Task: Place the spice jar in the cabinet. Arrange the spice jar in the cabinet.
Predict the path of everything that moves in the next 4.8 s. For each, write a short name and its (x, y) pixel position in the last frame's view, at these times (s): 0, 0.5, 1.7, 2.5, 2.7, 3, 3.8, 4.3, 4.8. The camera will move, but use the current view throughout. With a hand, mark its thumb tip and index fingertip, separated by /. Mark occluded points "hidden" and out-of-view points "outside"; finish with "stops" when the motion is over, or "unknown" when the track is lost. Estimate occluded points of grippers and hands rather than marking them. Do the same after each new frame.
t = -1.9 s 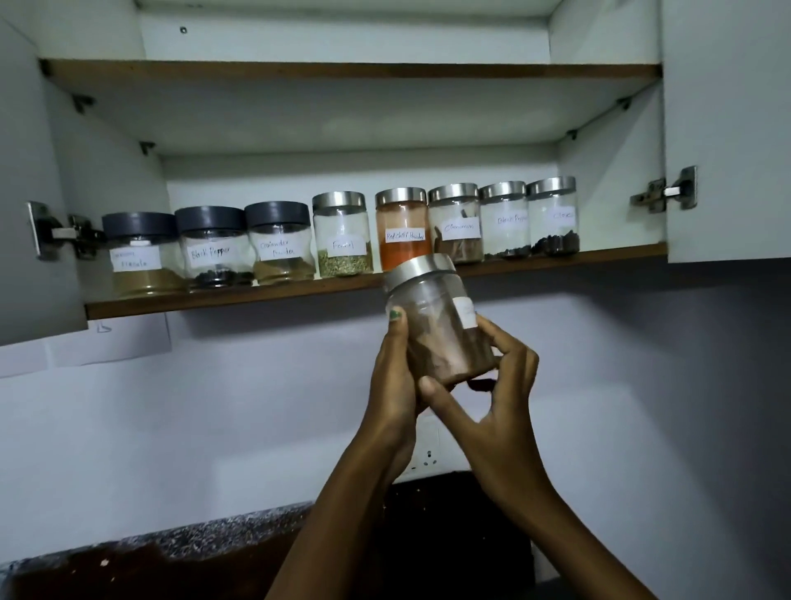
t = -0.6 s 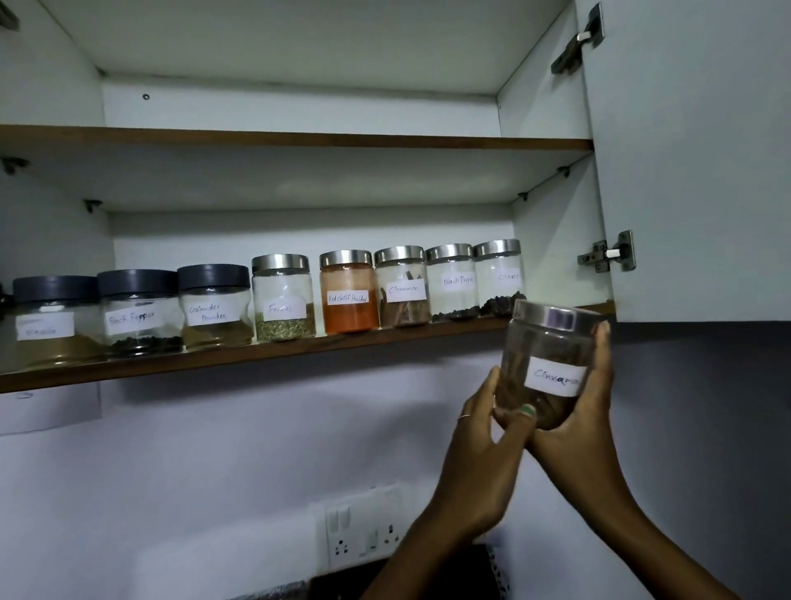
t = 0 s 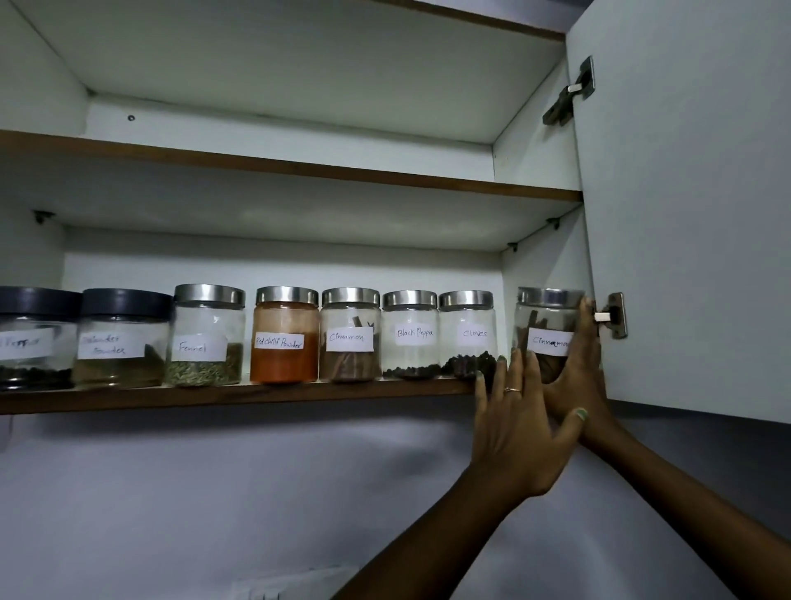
steel-lid cinnamon jar: (549, 334) (525, 332) (505, 337) hidden hidden hidden hidden hidden hidden
dark-lid garam masala jar: outside outside outside outside outside outside outside (22, 346) (34, 348)
dark-lid black pepper jar: (35, 338) (35, 338) (35, 338) (35, 338) (35, 338) (16, 334) (48, 342) (71, 346) (61, 350)
left hand: (581, 402)/(532, 342) (572, 427)/(532, 352) (424, 461)/(431, 431) outside outside outside outside (4, 305)/(36, 291) (28, 313)/(59, 296)
right hand: (514, 365)/(577, 296) (501, 377)/(548, 310) (404, 416)/(408, 399) outside outside outside (61, 323)/(42, 287) (75, 316)/(78, 312) (90, 326)/(70, 298)

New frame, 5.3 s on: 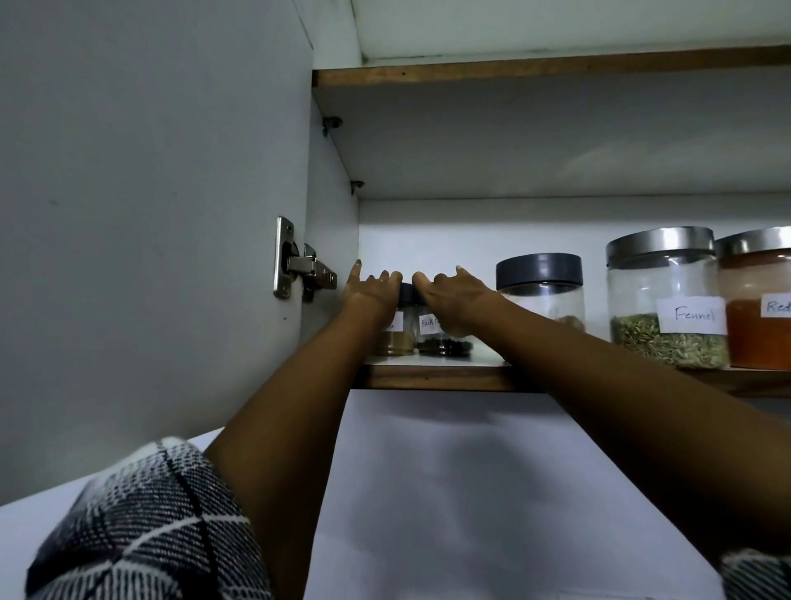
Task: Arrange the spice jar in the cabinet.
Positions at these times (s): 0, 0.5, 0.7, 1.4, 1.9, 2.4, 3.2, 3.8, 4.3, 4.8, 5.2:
dark-lid coriander powder jar: (541, 297) (541, 297) (541, 297) (543, 308) (536, 309) (516, 315) (494, 323) (499, 321) (498, 308) stops
steel-lid fennel jar: (666, 298) (666, 298) (666, 298) (660, 301) (641, 304) (591, 311) (551, 320) stops
red chilli powder jar: (758, 298) (758, 298) (758, 298) (758, 298) (758, 298) (758, 298) (758, 298) (758, 298) (758, 298) (758, 298) (779, 302)
left hand: (381, 300)/(394, 278) (381, 309)/(396, 260) (412, 278)/(419, 251) (547, 248)/(552, 241) (544, 251)/(556, 248) (536, 267)/(539, 262) (522, 278)/(515, 278) (496, 289)/(507, 254) (595, 210)/(593, 215) outside/(789, 185) outside
right hand: (444, 307)/(421, 277) (443, 314)/(426, 286) (423, 278)/(420, 270) (658, 221)/(643, 222) (675, 246)/(645, 245) (613, 270)/(576, 256) (562, 289)/(533, 280) (563, 315)/(533, 272) (665, 200)/(653, 203) outside outside

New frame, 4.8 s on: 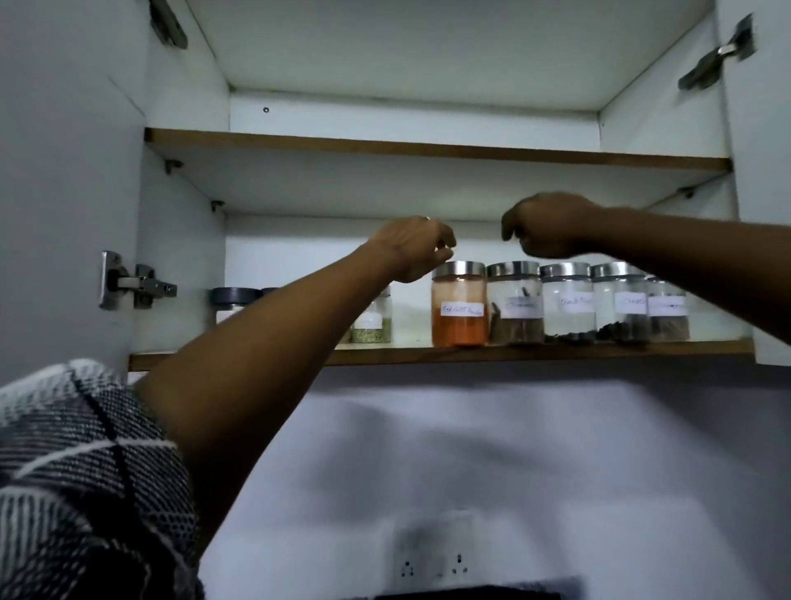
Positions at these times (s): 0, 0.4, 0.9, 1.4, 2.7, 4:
red chilli powder jar: (459, 303) (467, 304) (456, 305) (435, 308) (416, 313) (418, 310)
steel-lid cinnamon jar: (515, 303) (525, 303) (509, 305) (481, 308) (452, 314) (451, 301)
left hand: (455, 243)/(453, 236) (471, 262)/(471, 252) (456, 263)/(460, 257) (420, 278)/(436, 269) (399, 300)/(417, 268) (612, 240)/(605, 228)
right hand: (521, 236)/(502, 232) (543, 285)/(513, 263) (520, 290)/(498, 257) (490, 306)/(472, 269) (463, 320)/(444, 276) (646, 253)/(630, 236)

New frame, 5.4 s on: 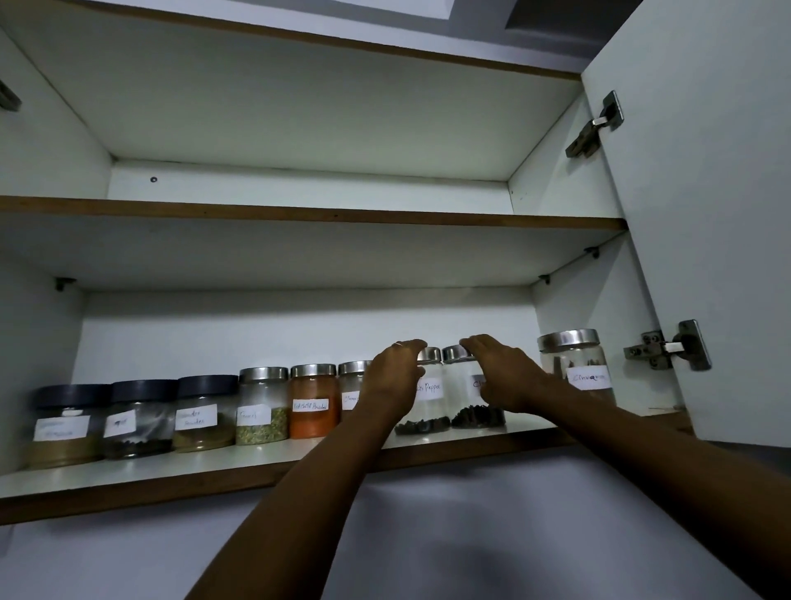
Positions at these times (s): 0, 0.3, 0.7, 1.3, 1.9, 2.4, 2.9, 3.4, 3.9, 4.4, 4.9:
steel-lid cinnamon jar: (577, 372) (577, 372) (577, 372) (577, 372) (577, 372) (594, 375) (564, 377) (522, 381) (496, 384) stops
steel-lid black pepper jar: (423, 391) (413, 392) (406, 393) (407, 392) (405, 387) stops
steel-lid cloves jar: (473, 387) (458, 389) (449, 390) (450, 389) (483, 393) stops
left hand: (418, 365)/(423, 336) (399, 374)/(412, 341) (383, 381)/(406, 342) (384, 386)/(406, 343) (475, 341)/(480, 336) (565, 349)/(574, 325) (534, 354)/(546, 325) (493, 356)/(512, 345) (467, 371)/(480, 350) (473, 385)/(483, 340) (498, 375)/(498, 376)
right hand: (481, 381)/(459, 339) (465, 382)/(449, 348) (453, 387)/(438, 354) (452, 396)/(436, 357) (508, 334)/(501, 330) (621, 351)/(579, 330) (587, 364)/(557, 337) (539, 371)/(520, 347) (512, 383)/(492, 349) (496, 395)/(491, 346) (552, 386)/(554, 394)

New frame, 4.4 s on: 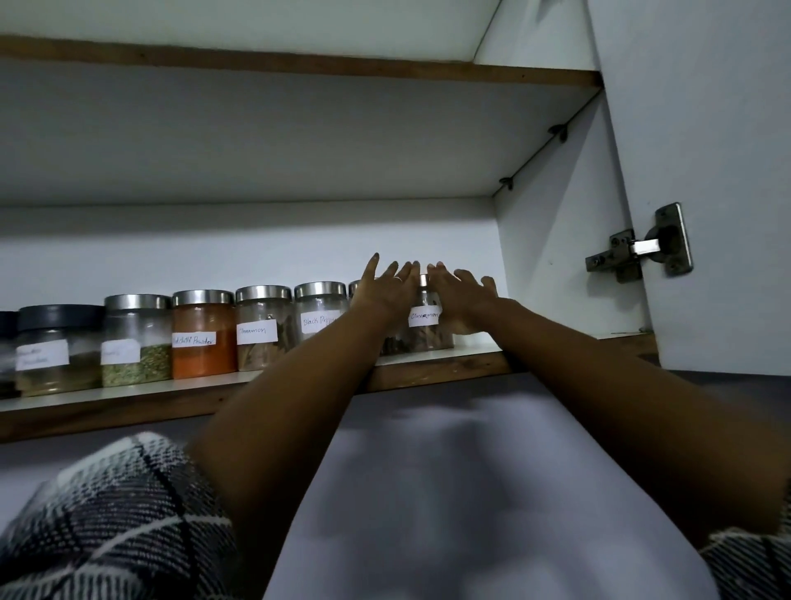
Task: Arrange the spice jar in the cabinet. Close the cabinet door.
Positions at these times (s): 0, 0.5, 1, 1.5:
left hand: (401, 312)/(416, 257) (406, 292)/(413, 296) (394, 301)/(404, 301) unknown
right hand: (431, 325)/(430, 266) (481, 307)/(484, 316) (501, 351)/(508, 330) unknown

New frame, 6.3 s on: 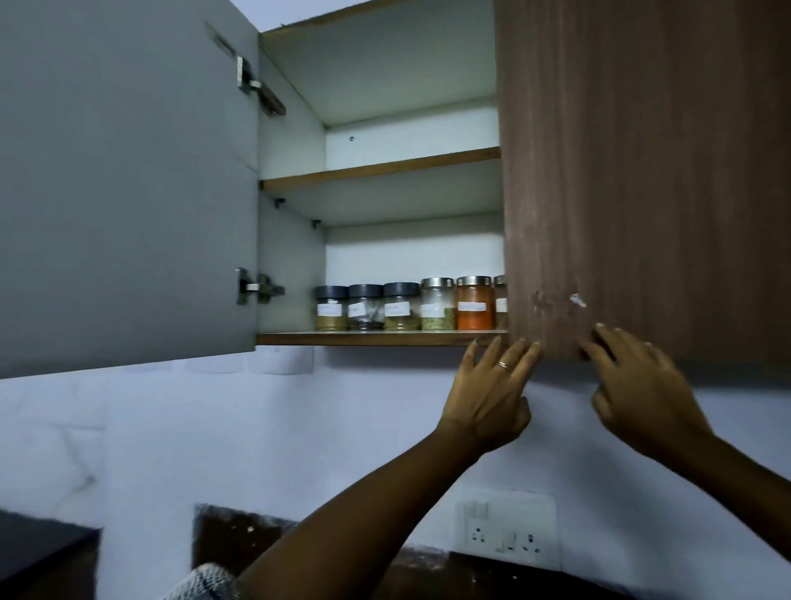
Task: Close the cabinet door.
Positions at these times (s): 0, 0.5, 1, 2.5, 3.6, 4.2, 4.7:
wooden cabinet door with white inside: (649, 179) (781, 119) stops
wooden cabinet door with white inside: (127, 186) (127, 186) (162, 140) (292, 138) (356, 171) (354, 186) (355, 195)
left hand: (531, 402)/(540, 344) (320, 336)/(325, 313) outside outside (430, 389)/(399, 314) (489, 375)/(462, 307) (512, 380)/(503, 310)

